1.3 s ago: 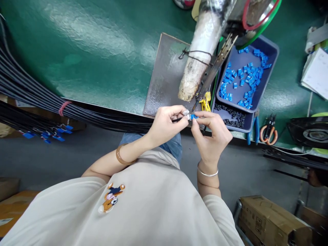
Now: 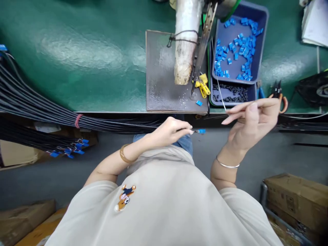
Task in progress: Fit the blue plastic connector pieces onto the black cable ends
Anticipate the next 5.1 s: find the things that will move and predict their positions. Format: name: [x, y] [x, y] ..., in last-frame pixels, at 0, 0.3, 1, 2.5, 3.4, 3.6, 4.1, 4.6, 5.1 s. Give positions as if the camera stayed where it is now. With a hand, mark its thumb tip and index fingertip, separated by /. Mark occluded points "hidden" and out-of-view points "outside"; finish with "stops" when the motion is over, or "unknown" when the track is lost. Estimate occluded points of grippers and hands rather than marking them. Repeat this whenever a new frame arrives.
single black cable: [182, 130] [173, 121] [178, 114] [176, 105] [176, 103] [176, 103] [177, 109] [176, 112] [176, 114]
blue plastic connector: [202, 131] [192, 110] [196, 104] [194, 97] [194, 96] [194, 97] [194, 101] stops
thin silver solder wire: [221, 96] [217, 93] [209, 86] hidden hidden hidden hidden hidden [196, 93]
left hand: [194, 131]/[187, 136] [188, 118]/[177, 126] [189, 109]/[185, 120] [188, 100]/[187, 106] [189, 98]/[185, 106] [189, 98]/[185, 106] [191, 106]/[185, 111] [191, 107]/[187, 114] [188, 109]/[187, 114]
right hand: [250, 103]/[248, 109] [196, 110]/[198, 111] [194, 109]/[193, 109] [196, 105]/[198, 107] [195, 104]/[196, 105] [195, 106]/[195, 106] [198, 104]/[196, 104] [195, 109]/[193, 107] [190, 110]/[190, 111]

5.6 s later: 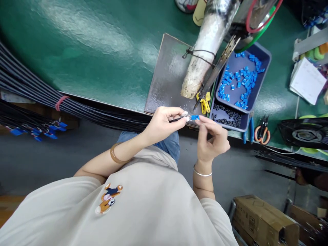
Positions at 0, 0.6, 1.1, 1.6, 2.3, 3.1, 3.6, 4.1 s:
black cable bundle with blue connectors: [61, 103] [61, 103] [61, 103] [61, 103] [61, 103] [61, 103] [61, 103] [67, 105]
single black cable: [175, 120] [178, 113] [178, 113] [178, 113] [177, 115] [177, 113] [166, 153] hidden
blue plastic connector: [195, 118] [196, 111] [197, 111] [197, 109] [194, 114] [194, 110] [180, 157] hidden
left hand: [188, 120]/[186, 125] [191, 114]/[185, 118] [191, 113]/[187, 116] [190, 112]/[186, 116] [195, 116]/[185, 121] [190, 111]/[186, 117] [171, 145]/[171, 141] outside
right hand: [201, 125]/[203, 123] [196, 121]/[197, 122] [196, 120]/[196, 122] [197, 119]/[196, 119] [194, 122]/[196, 125] [195, 119]/[195, 122] [219, 137]/[220, 130] [97, 135]/[98, 110]

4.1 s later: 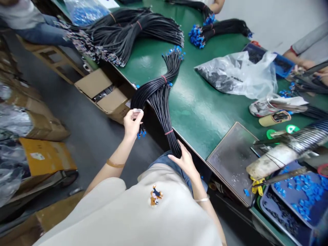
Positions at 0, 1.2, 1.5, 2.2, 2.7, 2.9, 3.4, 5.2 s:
black cable bundle with blue connectors: [169, 132] [212, 79] [171, 94] stops
black cable bundle with blue connectors: [153, 85] [146, 73] [147, 73] [155, 70] [156, 64] [158, 72] [152, 68] [152, 68]
left hand: [142, 110]/[140, 111] [144, 75]/[135, 57] [150, 77]/[146, 64] [160, 75]/[156, 71] [164, 70]/[159, 66] [171, 73]/[166, 69] [133, 47]/[122, 34] unknown
right hand: [170, 155]/[177, 140] [191, 95]/[193, 91] [163, 85]/[162, 89] [149, 109]/[163, 99] [169, 137]/[166, 137] [169, 138]/[166, 139] [180, 145]/[176, 147] unknown

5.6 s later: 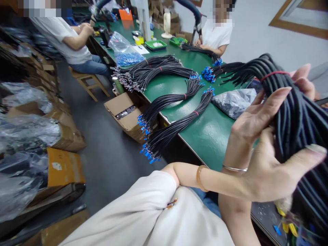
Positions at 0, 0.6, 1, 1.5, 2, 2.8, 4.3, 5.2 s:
black cable bundle with blue connectors: [189, 119] [189, 119] [189, 119] [189, 119] [187, 115] [186, 112] [207, 114] [182, 106]
black cable bundle with bare ends: hidden [206, 149] [195, 166] [205, 163] [206, 161] hidden [207, 162] [207, 162]

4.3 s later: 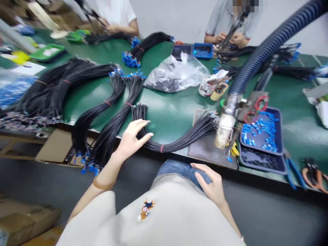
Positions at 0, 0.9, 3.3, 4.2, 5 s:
black cable bundle with blue connectors: [125, 111] [113, 111] hidden hidden hidden
black cable bundle with bare ends: [162, 148] [162, 148] hidden [163, 146] [167, 143]
left hand: [151, 134]/[148, 122] [104, 129]/[97, 121] unknown
right hand: [196, 173]/[192, 166] [206, 182]/[201, 177] [260, 159]/[254, 153] [282, 135]/[277, 136] [289, 136]/[280, 137]

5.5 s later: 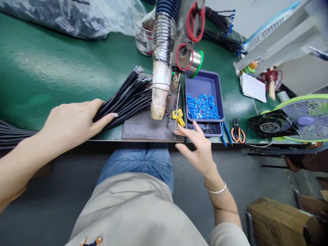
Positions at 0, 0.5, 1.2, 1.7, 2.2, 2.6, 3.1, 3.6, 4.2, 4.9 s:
black cable bundle with bare ends: [64, 130] [49, 137] stops
thin silver solder wire: hidden [191, 139] [195, 102] [192, 105] [192, 109] [197, 124] [198, 113] [197, 112] [197, 110] [195, 106]
blue plastic connector: [177, 131] [177, 131] [177, 131] [177, 131] [177, 131] [177, 131] [177, 131] [177, 131] [177, 131] [183, 136]
single black cable: hidden hidden hidden hidden hidden [127, 104] [129, 99] stops
left hand: [112, 117]/[99, 114] [114, 108]/[104, 93] [138, 135]/[140, 138] [138, 135]/[139, 137] [134, 116]/[131, 111] [133, 114]/[129, 110] [126, 111]/[126, 105] [127, 112]/[127, 108] stops
right hand: [176, 143]/[177, 125] [186, 180]/[174, 171] [177, 132]/[177, 131] [196, 130]/[195, 125] [200, 145]/[197, 142] [188, 164]/[181, 157] [179, 142]/[177, 134] [179, 139]/[178, 134] [179, 139]/[179, 133] [185, 141]/[184, 131]

